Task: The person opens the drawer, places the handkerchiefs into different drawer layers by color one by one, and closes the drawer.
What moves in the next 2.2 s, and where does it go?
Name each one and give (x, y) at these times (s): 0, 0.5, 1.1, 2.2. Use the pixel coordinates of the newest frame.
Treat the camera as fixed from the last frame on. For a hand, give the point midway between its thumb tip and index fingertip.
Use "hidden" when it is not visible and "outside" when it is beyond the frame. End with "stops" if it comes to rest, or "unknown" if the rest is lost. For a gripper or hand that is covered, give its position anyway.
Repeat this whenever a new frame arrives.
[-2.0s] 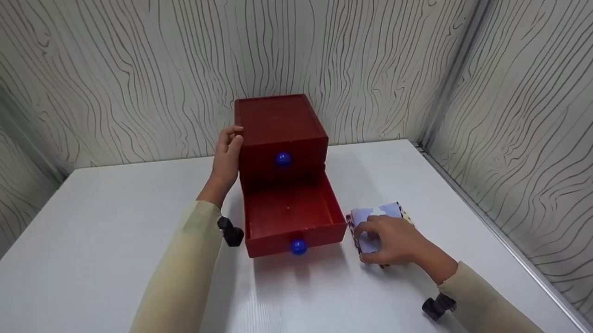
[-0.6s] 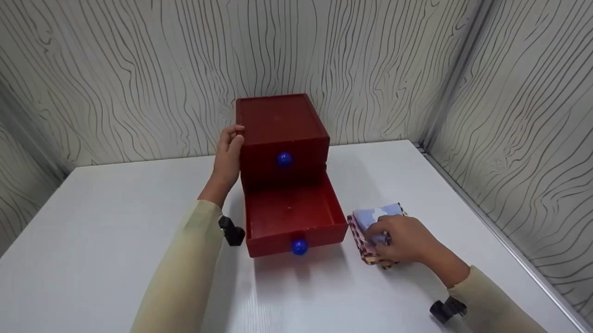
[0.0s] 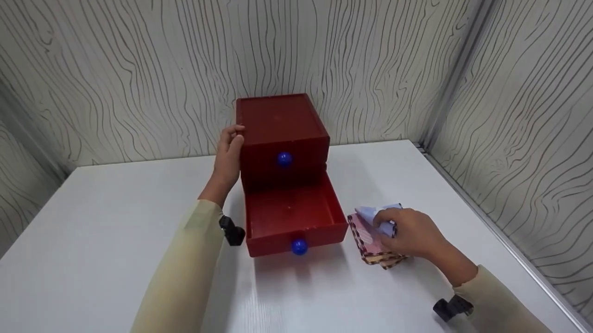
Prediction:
blue handkerchief: (382, 218) (388, 212) (393, 206) (369, 181)
right hand: (384, 241) (396, 225) (408, 204) (388, 179)

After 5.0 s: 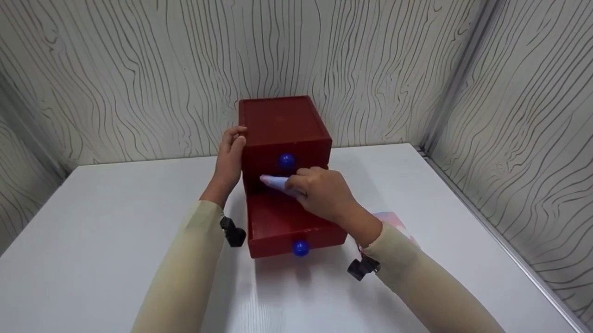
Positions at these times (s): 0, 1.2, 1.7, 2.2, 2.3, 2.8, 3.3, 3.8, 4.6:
blue handkerchief: (281, 185) (288, 194) (293, 202) stops
red drawer with blue knob: (296, 223) (296, 223) (296, 223) (296, 223) (296, 223) (296, 223) (296, 223) (294, 235) (293, 234)
right hand: (295, 198) (299, 207) (303, 214) (311, 225) (313, 229) (320, 254) (312, 263) (306, 263) (308, 255)

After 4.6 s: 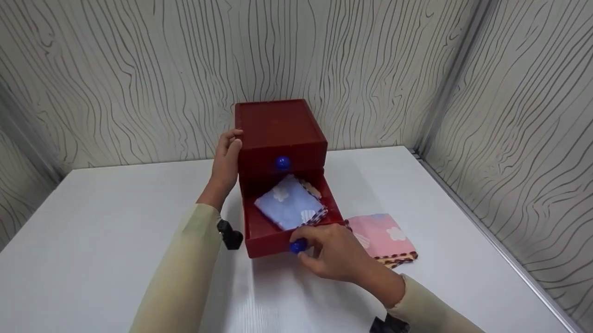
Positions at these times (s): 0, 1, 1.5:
red drawer with blue knob: (288, 234) (284, 212) (280, 201)
right hand: (304, 257) (299, 231) (295, 219)

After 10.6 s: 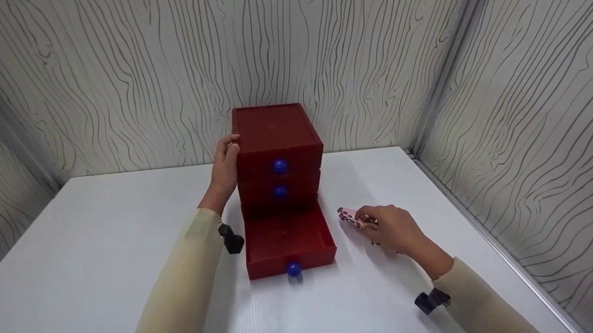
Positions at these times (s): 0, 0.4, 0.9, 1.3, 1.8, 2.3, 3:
pink handkerchief: (359, 221) (341, 204) (288, 206) (269, 212) (268, 221) (280, 224) (280, 224)
right hand: (366, 232) (358, 207) (305, 208) (286, 218) (286, 231) (296, 267) (296, 267)

